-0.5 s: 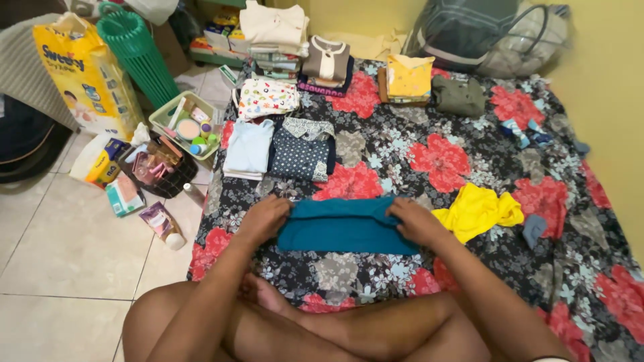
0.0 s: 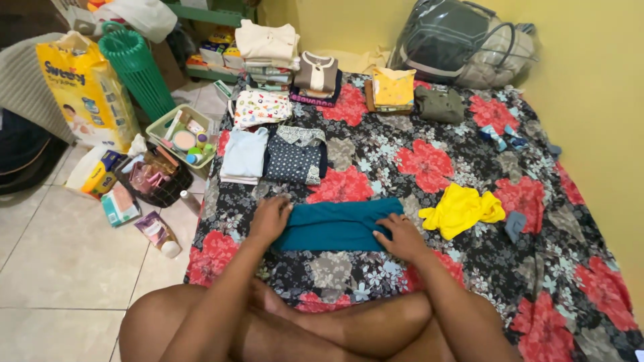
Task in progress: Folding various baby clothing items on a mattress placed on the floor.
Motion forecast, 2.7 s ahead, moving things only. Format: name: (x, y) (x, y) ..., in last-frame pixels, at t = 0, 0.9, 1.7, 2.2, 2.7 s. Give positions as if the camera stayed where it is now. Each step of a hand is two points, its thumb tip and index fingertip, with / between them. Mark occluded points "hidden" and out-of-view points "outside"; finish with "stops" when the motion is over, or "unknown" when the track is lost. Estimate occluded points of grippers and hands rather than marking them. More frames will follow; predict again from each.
left hand: (289, 206)/(287, 200) (284, 216)/(281, 199) (289, 221)/(291, 216) (297, 230)/(288, 202) (307, 234)/(296, 208)
right hand: (376, 235)/(377, 224) (376, 238)/(378, 227) (375, 233)/(380, 212) (374, 235)/(381, 209) (375, 233)/(384, 208)

